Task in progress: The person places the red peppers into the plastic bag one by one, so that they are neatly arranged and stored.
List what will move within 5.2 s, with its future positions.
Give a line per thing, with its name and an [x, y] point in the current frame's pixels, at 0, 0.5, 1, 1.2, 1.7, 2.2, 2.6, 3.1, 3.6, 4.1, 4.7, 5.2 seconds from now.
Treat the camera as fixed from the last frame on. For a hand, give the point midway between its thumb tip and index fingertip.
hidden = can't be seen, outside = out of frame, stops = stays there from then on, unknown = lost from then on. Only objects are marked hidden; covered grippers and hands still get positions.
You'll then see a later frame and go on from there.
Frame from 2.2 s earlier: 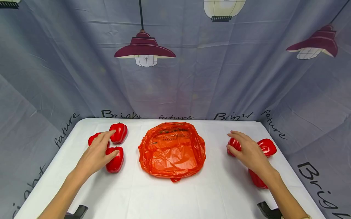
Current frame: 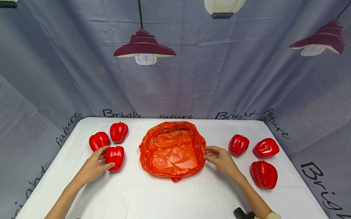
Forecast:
red bell pepper: [115, 158] [117, 157] [129, 150] [136, 147] [151, 144] [163, 139] [173, 136] [182, 136] [183, 136] stops
left hand: [116, 156] [120, 155] [131, 147] [137, 144] [153, 141] [165, 136] [176, 133] [185, 132] [186, 132] [187, 131] [179, 131] [158, 131]
right hand: [209, 153] [208, 155] [207, 157] stops

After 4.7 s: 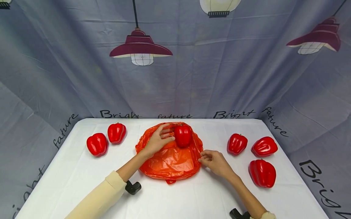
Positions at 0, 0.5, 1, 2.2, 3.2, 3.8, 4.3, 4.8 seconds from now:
red bell pepper: [97, 144] [97, 144] [97, 144] [97, 144] [97, 144] [94, 143] [106, 133] [136, 134]
left hand: [177, 131] [156, 131] [126, 128] [92, 139] [96, 141] [93, 140] [106, 130] [136, 131]

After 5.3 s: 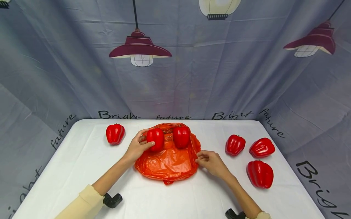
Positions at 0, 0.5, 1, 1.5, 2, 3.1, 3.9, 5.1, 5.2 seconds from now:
red bell pepper: [155, 139] [161, 138] [163, 137] stops
left hand: [156, 135] [163, 134] [166, 133] [166, 132] [166, 132] [142, 127] [111, 125] [117, 128] [118, 129]

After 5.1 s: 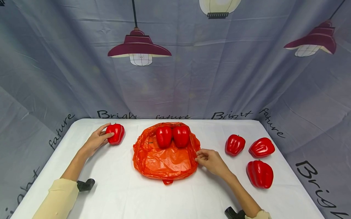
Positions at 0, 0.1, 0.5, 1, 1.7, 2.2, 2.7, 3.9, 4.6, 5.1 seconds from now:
red bell pepper: [115, 134] [115, 134] [116, 134] [130, 130] [147, 136] [148, 138] stops
left hand: [116, 128] [117, 129] [118, 130] [131, 126] [150, 131] [151, 132] [150, 134] [141, 138] [140, 154] [141, 159]

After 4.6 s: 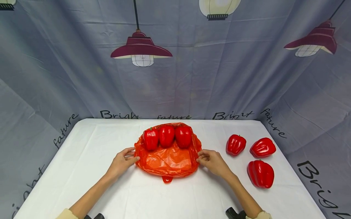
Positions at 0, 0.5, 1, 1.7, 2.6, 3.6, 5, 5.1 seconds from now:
red bell pepper: [261, 174] [261, 174] [261, 174] [261, 174] [260, 172] [249, 167] [177, 153] [174, 154]
right hand: [201, 159] [201, 160] [206, 155] [253, 156] [271, 167] [257, 162] [183, 149] [181, 149]

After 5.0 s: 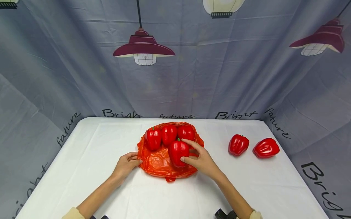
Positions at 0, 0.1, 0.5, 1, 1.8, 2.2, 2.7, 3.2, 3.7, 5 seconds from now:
red bell pepper: [179, 153] [176, 154] [168, 158] [160, 160] [157, 160] stops
right hand: [186, 149] [183, 149] [174, 154] [165, 155] [161, 156] [160, 156] [160, 156] [161, 154] [178, 146] [248, 138]

